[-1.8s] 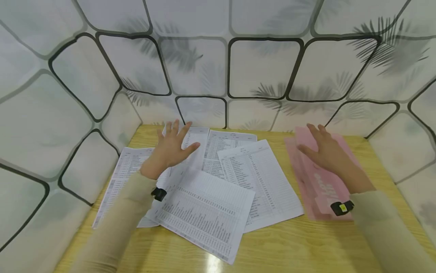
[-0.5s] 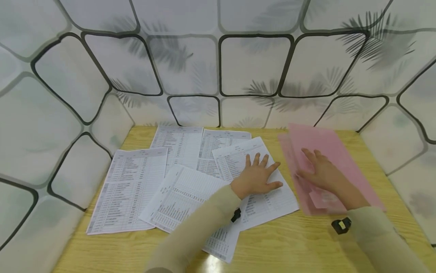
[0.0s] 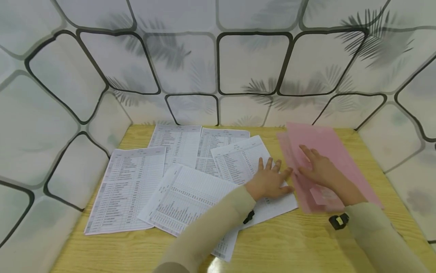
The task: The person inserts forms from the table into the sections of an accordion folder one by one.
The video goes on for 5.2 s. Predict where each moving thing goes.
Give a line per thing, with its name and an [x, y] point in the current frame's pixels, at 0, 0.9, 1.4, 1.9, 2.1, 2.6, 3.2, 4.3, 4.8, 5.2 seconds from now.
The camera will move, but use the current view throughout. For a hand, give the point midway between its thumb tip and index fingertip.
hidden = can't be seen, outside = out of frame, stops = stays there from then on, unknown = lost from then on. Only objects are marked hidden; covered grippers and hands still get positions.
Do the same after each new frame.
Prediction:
left hand: [294, 178] [301, 185] [301, 185] [297, 180] stops
right hand: [299, 156] [300, 154] [308, 150] [321, 143] [326, 140] [333, 137] [341, 135] [335, 135] stops

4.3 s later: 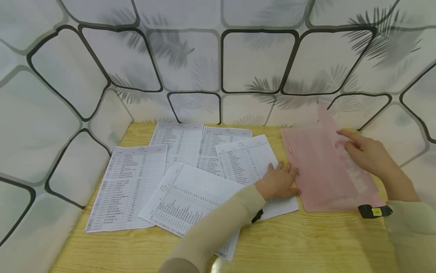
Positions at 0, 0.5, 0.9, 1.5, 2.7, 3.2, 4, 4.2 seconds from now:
left hand: [299, 179] [272, 165] [230, 157] [164, 167] [147, 209] [149, 193] [161, 184] [165, 184]

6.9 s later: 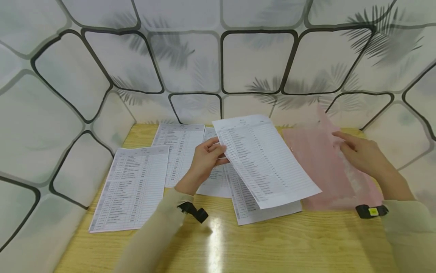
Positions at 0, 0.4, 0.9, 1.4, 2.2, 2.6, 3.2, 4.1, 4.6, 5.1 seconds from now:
pink translucent accordion folder: [326, 165] [328, 164] [337, 164] [341, 163] stops
white printed form: [263, 159] [276, 152] [290, 150] [301, 149] [307, 154] [306, 151] [309, 152] [310, 154] [314, 155] [319, 155]
left hand: [226, 142] [239, 135] [256, 131] [269, 129] [275, 130] [277, 130] [277, 125] [281, 127] [291, 136] [299, 142]

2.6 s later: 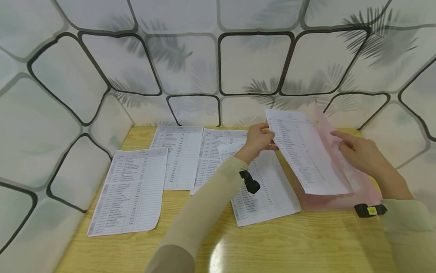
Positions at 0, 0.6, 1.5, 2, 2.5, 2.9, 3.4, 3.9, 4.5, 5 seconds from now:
white printed form: [305, 152] [307, 152] [308, 155] [312, 155] [317, 155] [319, 156] [320, 156] [322, 157] stops
left hand: [275, 131] [275, 125] [279, 128] [289, 136] [296, 143] [300, 143] [302, 144] [305, 145] [308, 145] [311, 147]

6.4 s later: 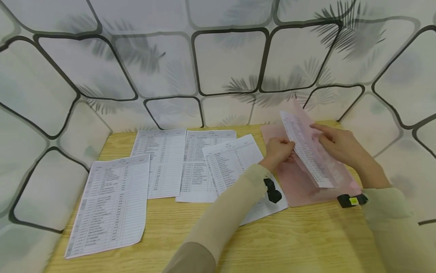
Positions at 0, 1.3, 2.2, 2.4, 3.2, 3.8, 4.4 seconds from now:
white printed form: [233, 165] [233, 165] [233, 165] [233, 165] [233, 165] [233, 165] [246, 179]
left hand: [294, 145] [285, 141] [241, 146] [230, 146] [201, 147] [201, 154] [210, 157]

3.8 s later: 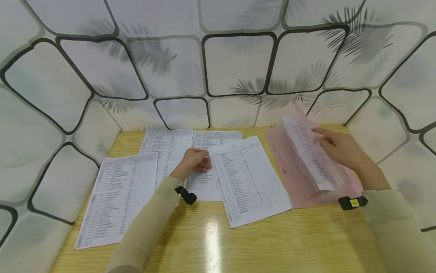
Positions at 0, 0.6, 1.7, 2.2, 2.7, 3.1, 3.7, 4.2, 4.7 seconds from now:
white printed form: [250, 180] [250, 179] [254, 176] [248, 172] [248, 167] [254, 163] [262, 162] [263, 162] [265, 160]
left hand: [207, 153] [216, 157] [227, 159] [224, 156] [223, 152] [228, 149] [234, 146] [235, 146] [238, 144]

